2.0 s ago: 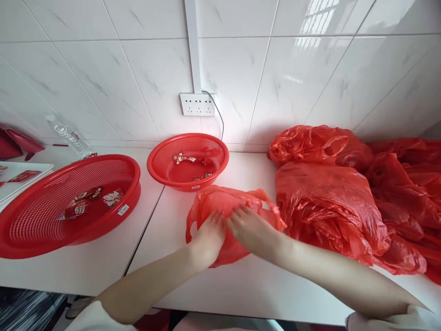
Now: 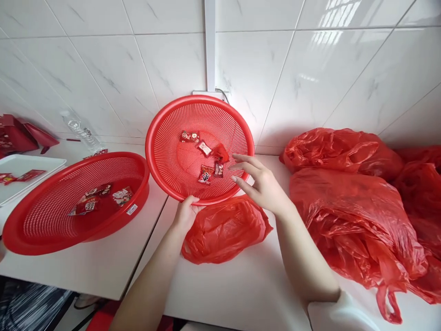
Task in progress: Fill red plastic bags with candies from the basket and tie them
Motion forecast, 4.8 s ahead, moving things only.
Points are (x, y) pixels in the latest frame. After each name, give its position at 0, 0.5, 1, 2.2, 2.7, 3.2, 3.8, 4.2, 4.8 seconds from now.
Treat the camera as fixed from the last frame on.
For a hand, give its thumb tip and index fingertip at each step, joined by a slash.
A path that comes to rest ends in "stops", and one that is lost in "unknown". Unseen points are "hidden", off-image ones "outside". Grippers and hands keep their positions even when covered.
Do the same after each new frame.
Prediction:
red mesh basket: (200, 150) (216, 149) (215, 149) (206, 154) (208, 151) (211, 150) (209, 150) (212, 151) hidden
large red and gold candy packet: (220, 153) (230, 178) (234, 166) (215, 197) (236, 170) (240, 165) (250, 155) (241, 171) (243, 170)
left hand: (198, 199)/(197, 200) (207, 205)/(205, 205) (205, 203)/(209, 195) (201, 192)/(208, 188) (201, 193)/(205, 187) stops
right hand: (236, 178)/(229, 172) (235, 186)/(229, 173) (237, 167)/(232, 163) (216, 212)/(211, 195) (239, 167)/(235, 175) (250, 158)/(243, 167) (243, 163)/(242, 155) (237, 167)/(234, 174) (244, 161)/(233, 172)

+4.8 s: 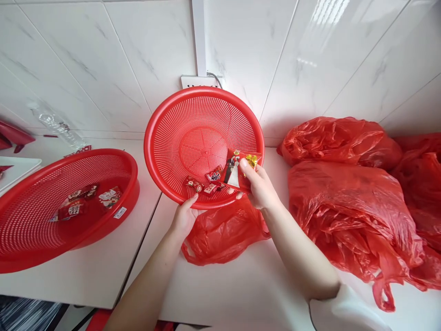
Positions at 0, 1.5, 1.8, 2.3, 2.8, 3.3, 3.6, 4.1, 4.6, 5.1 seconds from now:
large red and gold candy packet: (241, 170) (219, 226) stops
dark red candy with rectangular white label: (211, 188) (224, 196) (230, 181) (233, 165) (231, 167) (225, 177) (239, 155) (241, 165) (233, 206) (233, 230)
right hand: (241, 159)/(229, 170) (223, 206)/(212, 197) (228, 182)/(223, 176) (237, 168)/(230, 159) (230, 177)/(232, 163) (225, 185)/(223, 173) (242, 162)/(235, 155) (234, 174)/(233, 154) (238, 210)/(227, 207) (214, 194)/(208, 182)

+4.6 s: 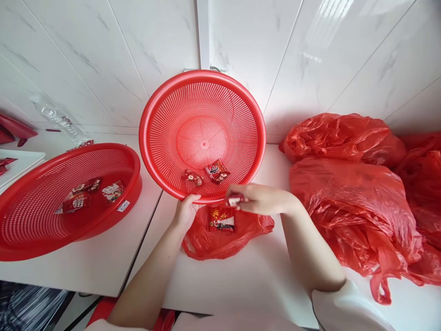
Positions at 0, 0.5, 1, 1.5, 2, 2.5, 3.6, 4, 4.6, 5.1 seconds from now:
red mesh basket: (203, 137) (212, 135) (219, 134) (214, 134) (212, 132) (206, 132) (209, 133) (203, 138) (207, 137) (203, 139)
dark red candy with rectangular white label: (235, 200) (234, 225) stops
red flower-patterned candy: (192, 177) (192, 177) (220, 174) (217, 177) (212, 194) (214, 196) (212, 177) (214, 231) stops
red candy with round white label: (222, 177) (222, 177) (222, 177) (222, 177) (222, 177) (222, 177) (222, 177) (222, 177) (219, 187) (221, 185)
left hand: (201, 194)/(205, 190) (209, 201)/(210, 188) (209, 203)/(211, 184) (207, 200)/(208, 184) (207, 200)/(210, 187) (206, 200)/(207, 183) (206, 199)/(208, 183) (203, 197)/(207, 191) stops
right hand: (239, 204)/(229, 201) (216, 188)/(210, 177) (221, 174)/(217, 173) (218, 178)/(213, 176) (217, 190)/(206, 187) (217, 190)/(223, 183) (225, 174)/(223, 173) (222, 200)/(217, 203) (220, 206)/(217, 189) (222, 188)/(216, 187)

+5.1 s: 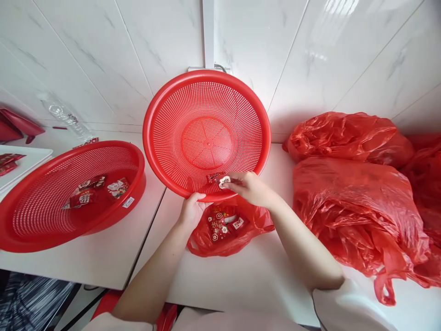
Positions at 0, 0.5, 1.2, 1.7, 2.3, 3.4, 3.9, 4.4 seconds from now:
red mesh basket: (207, 136) (210, 133) (213, 134) (210, 134) (221, 134) (213, 135) (209, 135) (194, 137)
red candy with round white label: (225, 182) (227, 177) (243, 156) (230, 207) stops
red candy with black and white lettering: (214, 177) (214, 177) (214, 177) (214, 177) (227, 174) (245, 170) (248, 179) (221, 256)
left hand: (206, 194)/(210, 190) (207, 195)/(212, 187) (208, 195)/(213, 187) (208, 195)/(213, 190) (211, 198)/(214, 185) (208, 195)/(213, 187) (206, 194)/(211, 189) (195, 189)/(195, 191)
right hand: (226, 185)/(220, 184) (234, 174)/(228, 166) (249, 154)/(238, 148) (229, 206)/(229, 210) (231, 165)/(222, 170) (244, 159)/(234, 166) (242, 168)/(239, 182) (237, 192)/(227, 175)

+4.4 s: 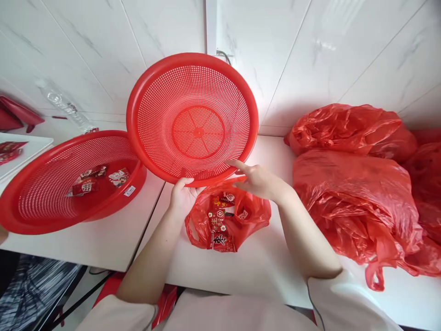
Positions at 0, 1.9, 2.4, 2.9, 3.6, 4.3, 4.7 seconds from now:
red plastic bag: (227, 218) (227, 218) (227, 218) (225, 219) (234, 206) (249, 217) (245, 209)
red mesh basket: (193, 121) (1, 267) (72, 184) (60, 171) stops
right hand: (236, 181)/(226, 165) (125, 250)/(123, 220) (121, 201)/(129, 182) (211, 236)/(207, 220) (384, 151)/(393, 141) (265, 203)/(258, 207) (269, 186)/(264, 179)

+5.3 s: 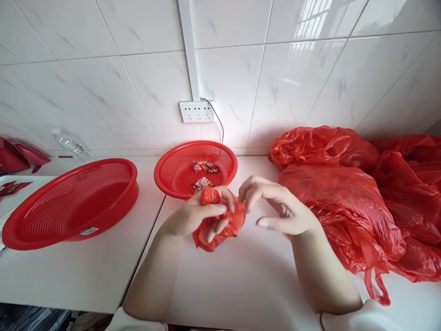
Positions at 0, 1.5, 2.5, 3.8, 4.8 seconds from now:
red plastic bag: (219, 219) (219, 209) (230, 221) (229, 220) (236, 213)
left hand: (229, 206)/(231, 211) (209, 196)/(205, 202) (239, 197)/(240, 201) (219, 189)/(223, 191) (203, 199)/(204, 194)
right hand: (254, 224)/(245, 216) (223, 197)/(219, 195) (235, 205)/(217, 192) (236, 180)/(226, 183) (247, 203)/(244, 190)

